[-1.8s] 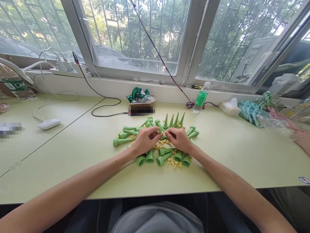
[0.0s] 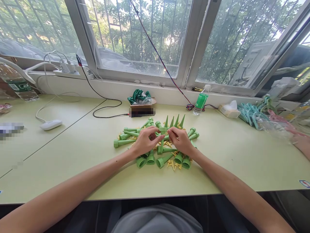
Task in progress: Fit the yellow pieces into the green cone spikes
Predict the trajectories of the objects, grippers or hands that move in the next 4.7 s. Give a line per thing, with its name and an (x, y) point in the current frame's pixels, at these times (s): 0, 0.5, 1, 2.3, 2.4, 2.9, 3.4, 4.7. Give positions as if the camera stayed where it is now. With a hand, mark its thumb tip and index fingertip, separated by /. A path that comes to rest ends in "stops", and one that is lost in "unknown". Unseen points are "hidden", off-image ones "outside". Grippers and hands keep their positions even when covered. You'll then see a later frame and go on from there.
green plastic cone spike: (163, 137) (163, 134) (164, 134) (162, 133) (161, 133) (163, 132) (163, 130) (164, 136)
left hand: (165, 136)/(161, 136) (165, 137)/(162, 135) (164, 138)/(164, 135) (157, 129)/(157, 141) (157, 129)/(154, 142) (164, 137)/(159, 142) (165, 140)/(162, 140) (160, 131)/(159, 142)

